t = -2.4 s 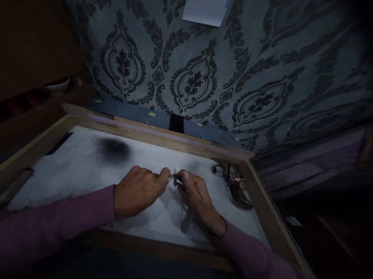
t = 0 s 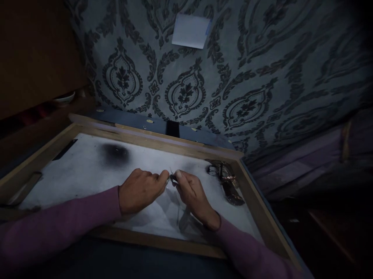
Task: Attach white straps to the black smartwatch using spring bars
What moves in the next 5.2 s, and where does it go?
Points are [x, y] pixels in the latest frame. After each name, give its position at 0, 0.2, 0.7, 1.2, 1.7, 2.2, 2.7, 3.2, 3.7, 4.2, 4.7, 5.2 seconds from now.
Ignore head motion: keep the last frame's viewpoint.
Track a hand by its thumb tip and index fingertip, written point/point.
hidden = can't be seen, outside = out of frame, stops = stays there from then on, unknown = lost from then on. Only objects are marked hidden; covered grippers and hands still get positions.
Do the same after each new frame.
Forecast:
black smartwatch with white straps: [174, 179] [173, 180] [171, 184] [175, 177] [175, 177] [186, 171] [200, 161] [196, 171] [167, 196] [167, 174] [168, 186] [167, 188]
left hand: [161, 181]/[162, 181] [157, 179]/[160, 181] [155, 185]/[160, 184] [169, 182]/[163, 178] [170, 181]/[168, 181] [172, 178]/[170, 181] [175, 195]/[180, 184] [169, 166]/[170, 169] [170, 163]/[167, 170] [160, 146]/[158, 152] [171, 166]/[164, 177] [171, 168]/[165, 176]
right hand: [174, 170]/[179, 188] [173, 171]/[178, 189] [169, 174]/[176, 192] [176, 169]/[180, 187] [175, 164]/[173, 183] [190, 155]/[183, 172] [196, 151]/[198, 158] [204, 151]/[195, 163] [181, 165]/[174, 164] [176, 169]/[174, 162] [174, 172]/[168, 159] [172, 179]/[161, 162]

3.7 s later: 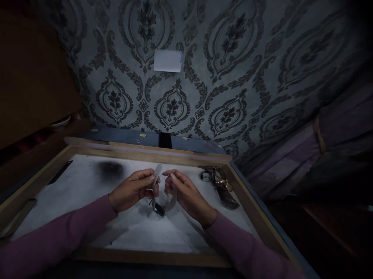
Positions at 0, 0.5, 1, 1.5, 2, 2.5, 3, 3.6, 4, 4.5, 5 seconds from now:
black smartwatch with white straps: [159, 208] [158, 185] [160, 198] [160, 200] [157, 195] [158, 193] [161, 185] [158, 187] [157, 186] [158, 188] [157, 190]
left hand: [159, 175]/[158, 182] [148, 161]/[148, 165] [160, 178]/[156, 189] [160, 179]/[157, 188] [163, 185]/[158, 184] [163, 194]/[158, 191] [161, 191]/[155, 186] [157, 180]/[157, 180] [157, 174]/[154, 175] [158, 180]/[155, 182] [159, 180]/[158, 188]
right hand: [170, 175]/[165, 175] [166, 180]/[166, 173] [165, 183]/[160, 171] [165, 190]/[154, 174] [164, 186]/[155, 189] [165, 180]/[166, 192] [172, 174]/[171, 183] [166, 178]/[161, 177] [162, 184]/[160, 183] [161, 187]/[158, 184] [161, 183]/[159, 188]

